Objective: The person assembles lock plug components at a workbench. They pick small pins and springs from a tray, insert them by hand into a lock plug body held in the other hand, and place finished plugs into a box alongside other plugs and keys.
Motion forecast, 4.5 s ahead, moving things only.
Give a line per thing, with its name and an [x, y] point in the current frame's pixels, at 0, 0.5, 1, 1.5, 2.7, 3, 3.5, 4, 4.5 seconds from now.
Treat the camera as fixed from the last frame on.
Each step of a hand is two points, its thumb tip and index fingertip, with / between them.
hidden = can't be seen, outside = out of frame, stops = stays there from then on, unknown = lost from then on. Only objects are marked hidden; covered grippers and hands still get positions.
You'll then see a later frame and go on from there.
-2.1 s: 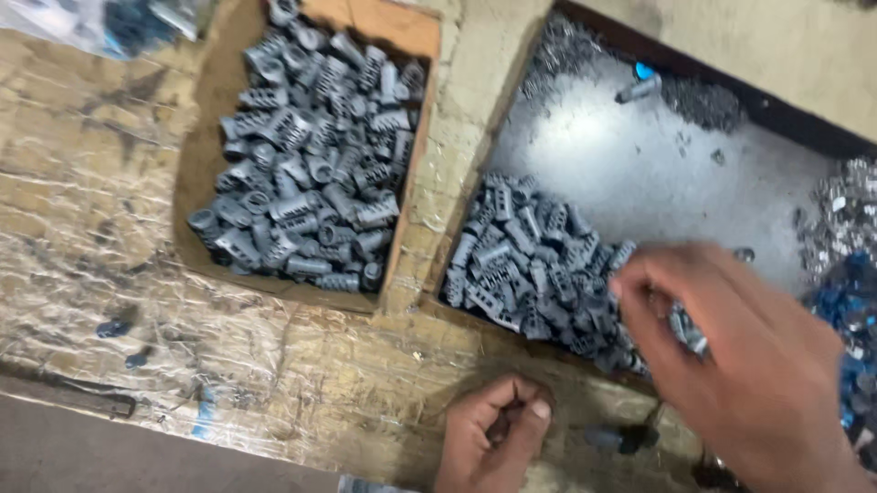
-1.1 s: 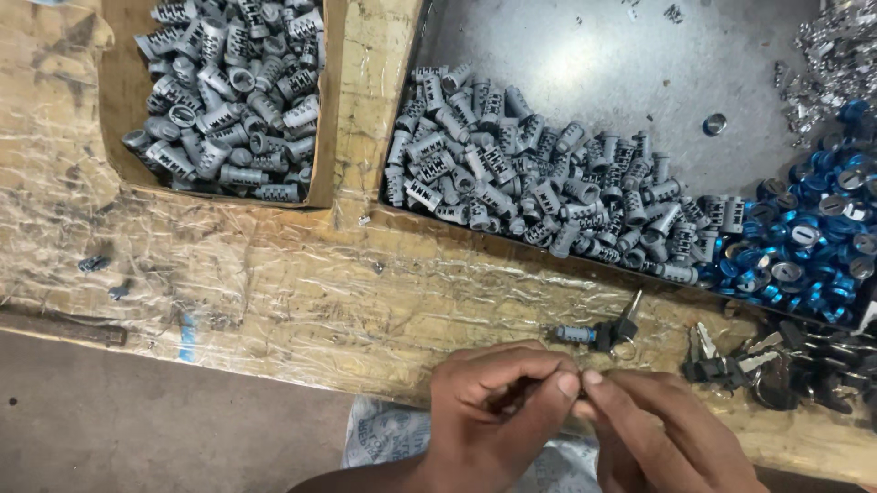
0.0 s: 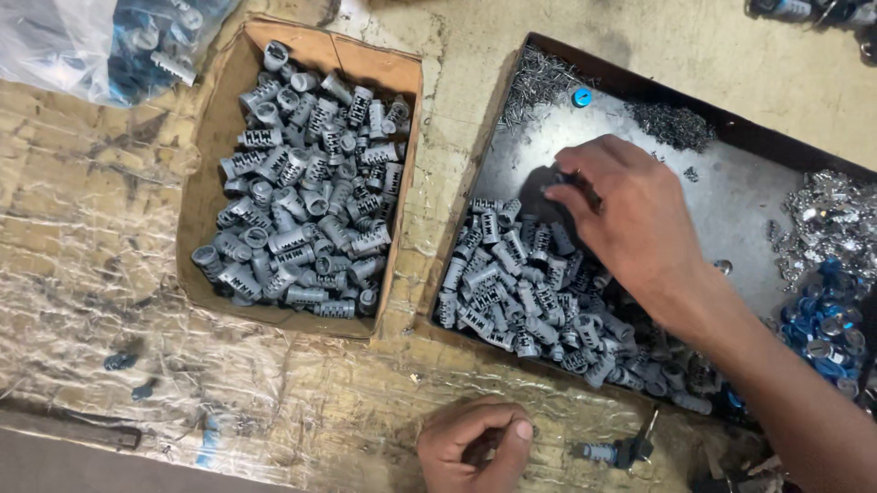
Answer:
grey lock plug: [555, 179] [617, 492] outside outside [546, 445] [547, 436] outside outside outside
blue plug cap: [722, 267] [722, 267] [722, 267] [722, 267] [722, 264] [721, 263] [664, 484] outside outside
left hand: [524, 420]/[522, 422] [584, 484]/outside outside outside [525, 439]/[521, 430] [533, 441]/[530, 433] [588, 488]/[591, 488] outside outside/[534, 489]
right hand: [556, 188]/[567, 164] [620, 492]/[615, 473] outside/[636, 477] outside/[618, 484] [704, 276]/[710, 263] [731, 306]/[728, 284] [651, 470]/[661, 464] outside outside

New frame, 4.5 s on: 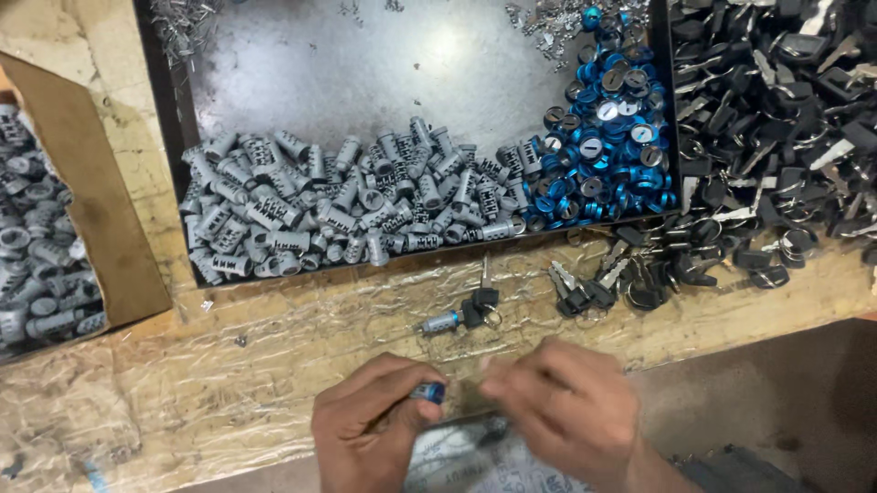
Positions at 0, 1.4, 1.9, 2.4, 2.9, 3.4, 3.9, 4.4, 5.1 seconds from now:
grey lock plug: [422, 393] [427, 417] [496, 386] [469, 333] hidden hidden hidden hidden hidden
black keys with lock plug attached: [470, 311] hidden [503, 332] [440, 275] hidden hidden hidden hidden hidden
blue plug cap: [436, 393] [437, 424] [498, 391] [453, 322] hidden hidden hidden hidden hidden
left hand: [439, 399]/[437, 378] [439, 416]/[434, 393] [489, 383]/[496, 374] [433, 377]/[450, 393] [407, 358]/[440, 381] [400, 365]/[431, 389] [377, 349]/[414, 375] [424, 321]/[446, 347] [450, 327]/[461, 345]
right hand: [464, 379]/[465, 352] [466, 427]/[463, 408] [533, 306]/[519, 304] [429, 252]/[441, 279] [763, 274]/[762, 255] [740, 244]/[763, 243] [765, 265]/[784, 247] [515, 125]/[507, 96] [579, 20]/[584, 21]

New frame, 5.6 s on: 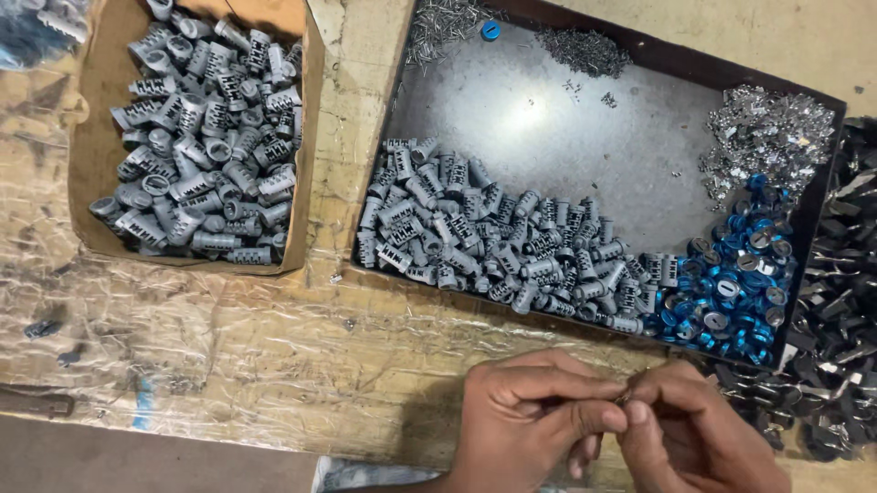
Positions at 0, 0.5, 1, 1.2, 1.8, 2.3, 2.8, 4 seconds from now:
left hand: [616, 409]/[618, 395] [552, 376]/[562, 374] [513, 345]/[521, 342] [485, 347]/[490, 347] [519, 387]/[512, 386] [509, 386]/[503, 382] [505, 380]/[499, 381] [576, 382]/[575, 373]
right hand: [635, 409]/[636, 398] [565, 414]/[580, 388] [678, 329]/[674, 332] [716, 190]/[719, 194] [551, 120]/[556, 101] [621, 134]/[620, 125] [569, 134]/[572, 125] [634, 374]/[614, 389]

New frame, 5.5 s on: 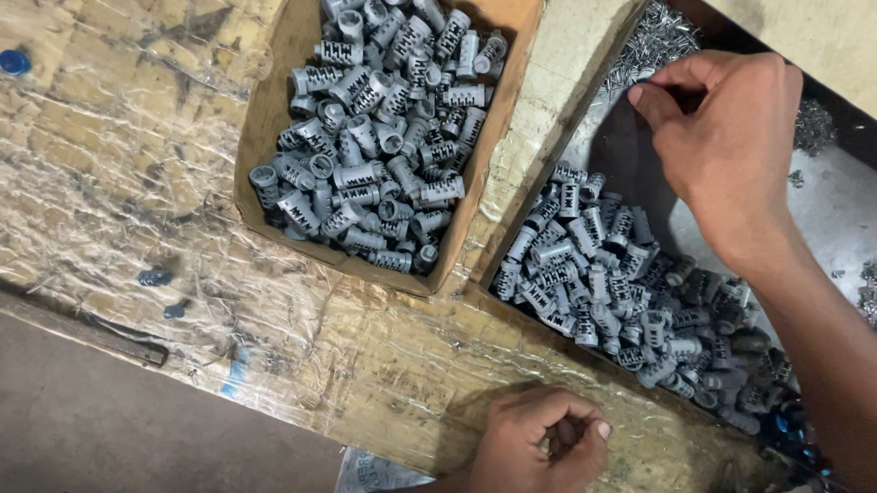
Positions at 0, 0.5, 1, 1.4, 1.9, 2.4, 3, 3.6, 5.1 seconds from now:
grey lock plug: hidden hidden hidden hidden hidden hidden [655, 480] outside [562, 449]
left hand: [600, 432]/[593, 429] [634, 454]/[648, 462] [639, 486]/[652, 492] [632, 472]/[638, 464] [596, 424]/[597, 427] [585, 414]/[589, 427] [656, 477]/[652, 492] outside [555, 445]/[553, 434]
right hand: [637, 90]/[646, 82] [654, 461]/[671, 484] outside [639, 474]/[653, 451] [693, 265]/[690, 232] [774, 244]/[763, 188] outside/[672, 467] outside/[649, 486] [799, 353]/[806, 315]

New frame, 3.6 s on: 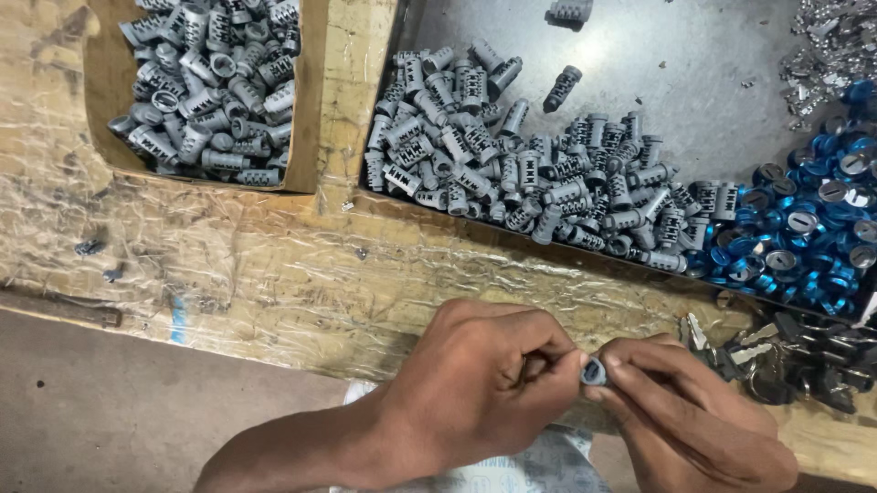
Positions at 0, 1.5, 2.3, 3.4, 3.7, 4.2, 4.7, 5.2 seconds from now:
grey lock plug: [593, 371] [519, 346] [508, 315] [561, 419] [530, 370] [564, 364] [540, 380] hidden
blue plug cap: hidden [724, 146] hidden [572, 421] [542, 374] [576, 365] [550, 382] hidden
black-headed keys on ring: hidden hidden hidden hidden hidden [797, 454] [638, 439] [582, 383]
left hand: [580, 367]/[561, 380] [514, 346]/[506, 334] [511, 315]/[507, 304] [572, 413]/[584, 413] [542, 376]/[539, 369] [575, 364]/[577, 366] [549, 390]/[557, 378] [548, 362]/[568, 361]
right hand: [603, 393]/[610, 362] [747, 187]/[743, 142] [740, 196]/[742, 175] [551, 449]/[571, 425] [748, 369]/[738, 327] [800, 430]/[770, 392] [597, 412]/[609, 399] [582, 354]/[592, 348]

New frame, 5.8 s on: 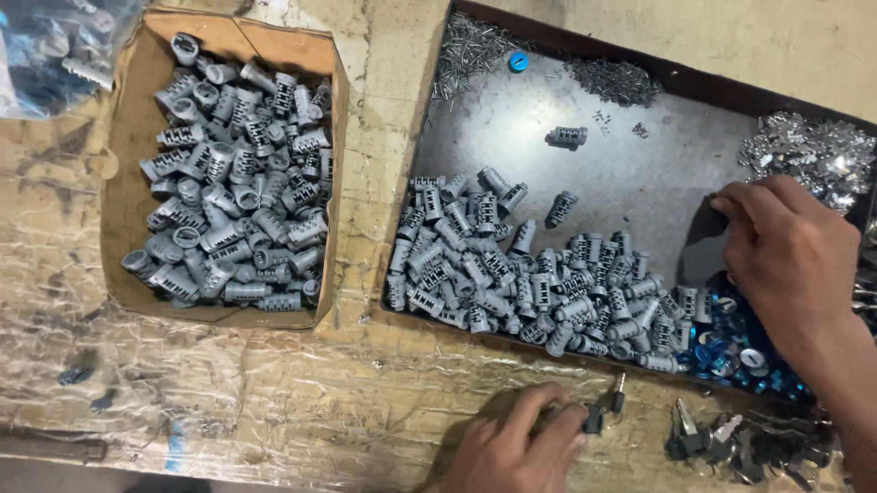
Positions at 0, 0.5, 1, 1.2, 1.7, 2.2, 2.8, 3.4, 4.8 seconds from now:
grey lock plug: hidden hidden hidden [573, 412] [576, 417] [576, 417] [573, 419] [570, 420] [640, 417]
blue plug cap: hidden hidden hidden [584, 412] [588, 417] [588, 417] [587, 417] [585, 417] [650, 412]
black-headed keys on ring: [603, 409] [608, 395] [603, 405] [603, 406] [609, 410] [609, 410] [607, 410] [604, 409] [659, 410]
left hand: [576, 445]/[575, 416] [583, 418]/[588, 412] [565, 408]/[577, 419] [560, 408]/[558, 407] [568, 422]/[554, 423] [555, 409]/[552, 411] [628, 444]/[632, 436] [443, 390]/[450, 385] [231, 483]/[257, 475]
right hand: [714, 201]/[719, 191] [694, 209]/[703, 203] [664, 347]/[647, 327] [637, 162]/[631, 145] [621, 151]/[622, 139] [627, 152]/[637, 148] [660, 410]/[641, 405] [610, 433]/[608, 413] [579, 429]/[571, 403]

